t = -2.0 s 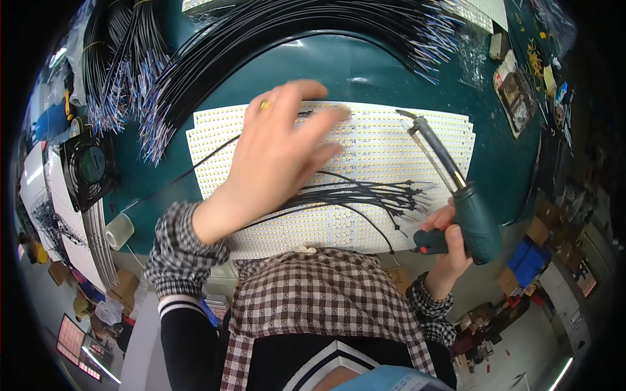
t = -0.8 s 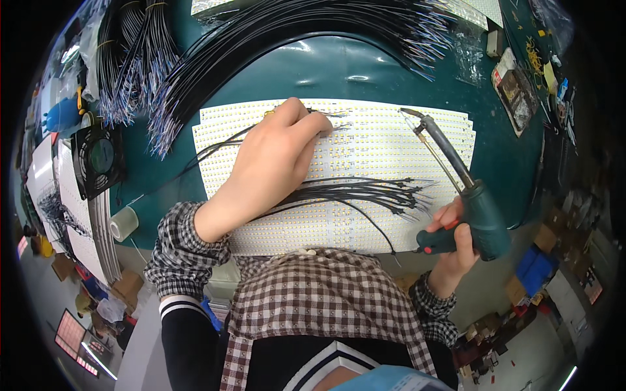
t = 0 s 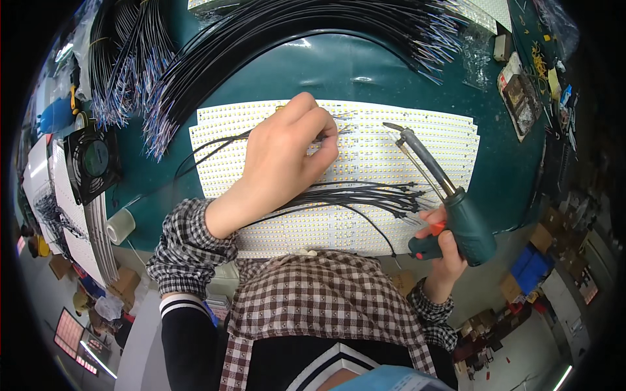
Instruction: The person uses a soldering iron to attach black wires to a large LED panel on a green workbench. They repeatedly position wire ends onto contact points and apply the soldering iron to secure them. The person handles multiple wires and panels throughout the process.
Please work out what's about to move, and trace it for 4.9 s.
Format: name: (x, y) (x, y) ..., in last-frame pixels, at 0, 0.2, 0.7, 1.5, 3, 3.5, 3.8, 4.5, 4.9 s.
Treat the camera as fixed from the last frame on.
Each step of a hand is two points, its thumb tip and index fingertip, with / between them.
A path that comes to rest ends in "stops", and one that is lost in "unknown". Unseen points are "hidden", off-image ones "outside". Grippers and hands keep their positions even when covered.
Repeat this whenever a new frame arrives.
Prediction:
green soldering gun: (456, 197) (450, 197) (435, 199) (422, 197) (433, 198) (427, 198) (426, 198) (434, 198) (443, 199)
right hand: (445, 234)/(442, 203) (438, 233)/(435, 204) (414, 235)/(426, 212) (411, 232)/(415, 215) (414, 231)/(421, 213) (415, 231)/(414, 218) (413, 231)/(418, 207) (419, 232)/(420, 210) (429, 234)/(426, 214)

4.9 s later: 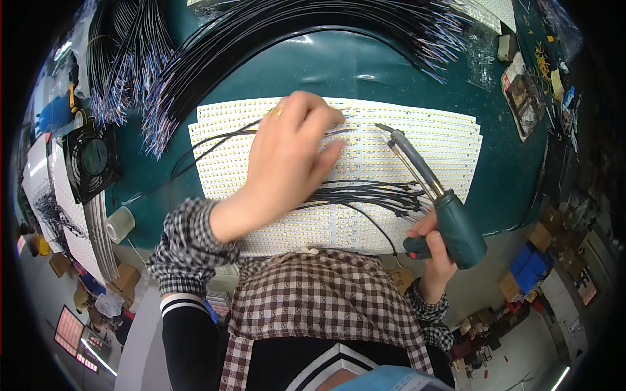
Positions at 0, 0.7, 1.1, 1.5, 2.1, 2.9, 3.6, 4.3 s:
green soldering gun: (445, 198) (481, 204) (487, 206) (473, 204) (454, 208) (424, 206) (430, 206) (438, 207)
black wire: hidden (241, 199) (261, 164) (236, 171) (237, 170) (236, 166) (236, 162) (236, 158)
left hand: (334, 142)/(332, 134) (331, 179)/(330, 173) (265, 168)/(263, 160) (327, 168)/(330, 158) (332, 149)/(329, 144) (331, 150)/(328, 144) unknown
right hand: (430, 234)/(428, 213) (469, 239)/(463, 210) (472, 242)/(466, 215) (462, 240)/(457, 206) (443, 242)/(439, 211) (404, 241)/(415, 226) (411, 239)/(413, 232) (420, 241)/(420, 225)

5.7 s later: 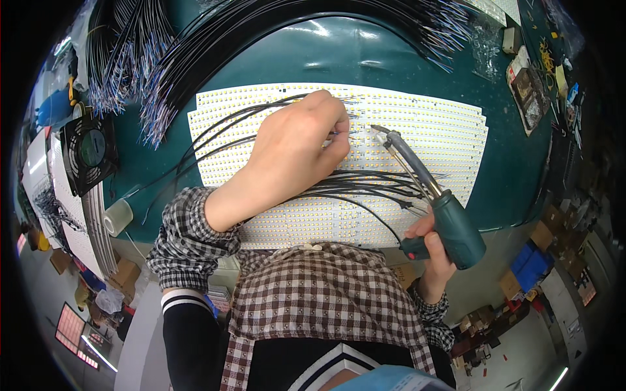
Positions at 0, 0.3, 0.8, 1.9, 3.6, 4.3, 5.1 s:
green soldering gun: (442, 198) (456, 202) (480, 205) (466, 200) (430, 202) (440, 204) (427, 201)
black wire: (236, 143) (242, 131) stops
black wire: hidden hidden (267, 162) (244, 186) hidden (245, 178) (246, 173)
left hand: (338, 136)/(337, 126) (331, 158)/(328, 150) (266, 165)/(265, 161) (330, 141)/(332, 138) unknown
right hand: (424, 232)/(422, 229) (442, 236)/(439, 209) (467, 237)/(464, 205) (453, 237)/(453, 202) (410, 233)/(411, 229) (424, 236)/(423, 210) (411, 236)/(410, 222)

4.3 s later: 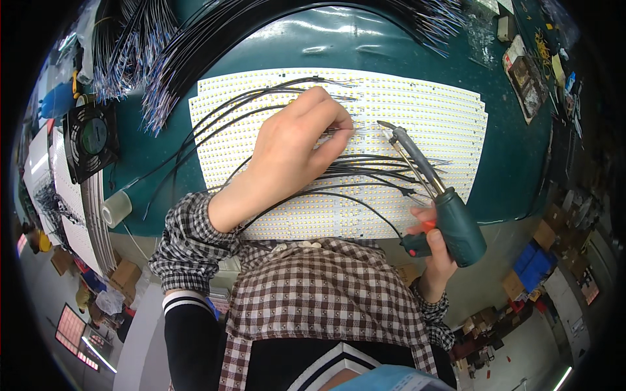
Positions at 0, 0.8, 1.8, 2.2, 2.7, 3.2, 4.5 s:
green soldering gun: (445, 196) (431, 195) (439, 196) (472, 201) (482, 210) (480, 209) (432, 206)
black wire: hidden hidden hidden hidden (299, 166) (269, 162) (250, 162)
small bunch of black wires: (333, 166) (333, 166) (333, 166) (330, 177) (344, 181) stops
left hand: (343, 133)/(341, 128) (339, 133)/(337, 128) (338, 133)/(336, 127) (341, 181)/(349, 170) (297, 176)/(304, 171) (373, 153)/(376, 145) (339, 140)/(340, 138)
right hand: (430, 230)/(428, 205) (417, 231)/(414, 218) (423, 229)/(420, 225) (460, 233)/(459, 203) (464, 242)/(463, 213) (464, 240)/(466, 208) (415, 237)/(414, 234)

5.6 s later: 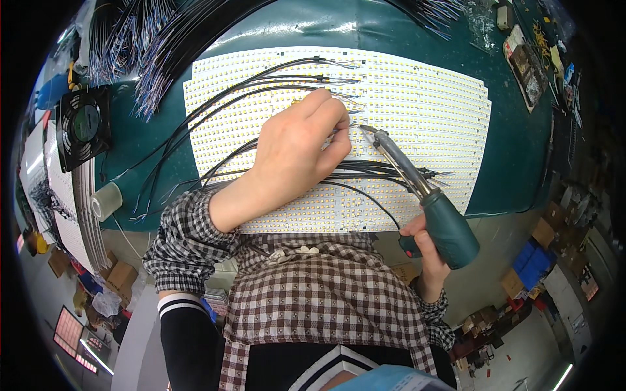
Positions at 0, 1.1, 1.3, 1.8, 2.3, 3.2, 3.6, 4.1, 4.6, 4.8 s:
green soldering gun: (430, 196) (436, 200) (433, 200) (428, 200) (428, 199) (436, 199) (452, 196) (440, 201) stops
right hand: (413, 228)/(417, 219) (418, 233)/(419, 222) (411, 236)/(420, 218) (405, 235)/(420, 210) (405, 235)/(418, 211) (419, 235)/(416, 215) (438, 231)/(439, 198) (422, 234)/(419, 225) (421, 235)/(419, 212) (420, 235)/(419, 212)

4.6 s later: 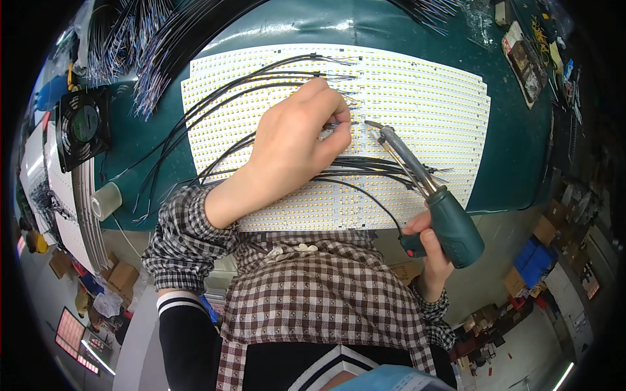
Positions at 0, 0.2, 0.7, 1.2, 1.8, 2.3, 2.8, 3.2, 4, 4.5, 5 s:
green soldering gun: (437, 195) (437, 196) (432, 193) (438, 195) (473, 201) (490, 202) (495, 202) (497, 206) (481, 205) (458, 209) (436, 207)
black wire: hidden hidden hidden hidden hidden (328, 171) (335, 158) (305, 149) (235, 157) (241, 156) (241, 157)
right hand: (421, 231)/(420, 209) (420, 232)/(419, 209) (412, 227)/(413, 223) (420, 231)/(417, 214) (460, 235)/(457, 202) (476, 234)/(474, 200) (480, 234)/(477, 200) (484, 237)/(480, 203) (468, 241)/(464, 206) (446, 244)/(443, 211) (419, 240)/(419, 223)

